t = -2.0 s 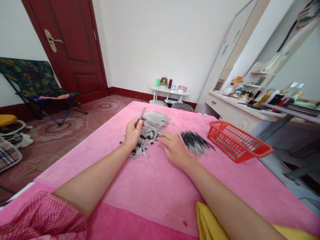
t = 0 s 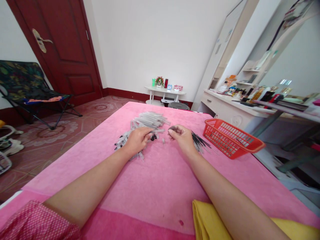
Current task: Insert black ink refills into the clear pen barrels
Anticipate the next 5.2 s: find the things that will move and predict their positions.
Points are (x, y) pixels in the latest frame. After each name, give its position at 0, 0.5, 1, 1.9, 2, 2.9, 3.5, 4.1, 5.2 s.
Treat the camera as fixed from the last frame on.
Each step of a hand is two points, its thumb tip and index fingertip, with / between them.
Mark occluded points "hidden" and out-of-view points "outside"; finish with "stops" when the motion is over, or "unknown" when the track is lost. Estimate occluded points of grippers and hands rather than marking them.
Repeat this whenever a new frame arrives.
clear pen barrel: (154, 131) (157, 132) (157, 133) (158, 135) (158, 134) (158, 135) (168, 126) (164, 130) (160, 130)
left hand: (151, 135)/(156, 132) (152, 136)/(157, 133) (152, 137)/(157, 136) (152, 138)/(157, 136) (152, 138)/(157, 136) (152, 138)/(157, 136) (147, 150)/(149, 148) (148, 134)/(149, 136) (148, 126)/(150, 136)
right hand: (169, 131)/(170, 131) (167, 133)/(167, 131) (168, 134)/(166, 133) (167, 133)/(168, 141) (167, 133)/(167, 138) (165, 135)/(166, 141) (177, 127)/(177, 133) (174, 129)/(175, 134) (174, 128)/(172, 133)

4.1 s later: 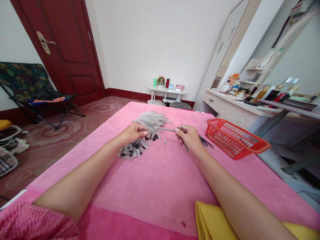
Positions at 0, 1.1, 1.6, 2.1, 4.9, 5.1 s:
left hand: (150, 134)/(150, 136) (150, 126)/(151, 136) (152, 127)/(145, 138) (153, 126)/(148, 136) (175, 141)/(182, 140) (147, 132)/(155, 124)
right hand: (176, 129)/(176, 134) (175, 128)/(174, 133) (176, 129)/(174, 135) (176, 128)/(173, 130) (167, 141)/(164, 139) (164, 149)/(158, 140)

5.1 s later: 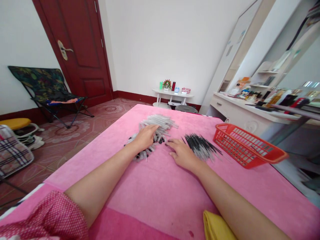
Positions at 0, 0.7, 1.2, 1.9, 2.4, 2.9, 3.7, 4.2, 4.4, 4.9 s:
clear pen barrel: hidden (149, 123) (146, 124) (153, 128) (158, 130) (162, 134) (150, 130) (152, 130) (154, 132) (153, 130)
black ink refill: hidden hidden hidden (188, 140) (183, 130) (178, 135) hidden hidden hidden hidden
left hand: (154, 135)/(162, 128) (150, 122)/(153, 123) (152, 124)/(151, 123) (159, 127)/(158, 127) (155, 132)/(161, 130) (156, 137)/(164, 136) (154, 130)/(159, 128) (154, 131)/(159, 129) (157, 134)/(162, 131) (156, 131)/(160, 127)
right hand: (171, 154)/(165, 144) (184, 141)/(184, 141) (186, 147)/(190, 146) (190, 143)/(191, 145) (188, 132)/(184, 131) (186, 135)/(182, 135) (182, 138)/(176, 131) (176, 149)/(169, 147) (175, 149)/(172, 148) (165, 149)/(158, 143)

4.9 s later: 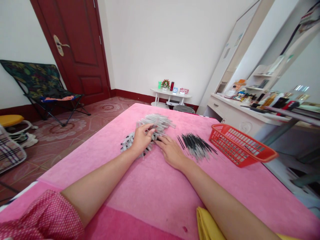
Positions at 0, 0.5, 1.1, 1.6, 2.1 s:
right hand: (162, 148)/(155, 142) (161, 147)/(156, 142) (161, 145)/(158, 143) (163, 153)/(163, 154) (165, 151)/(161, 151)

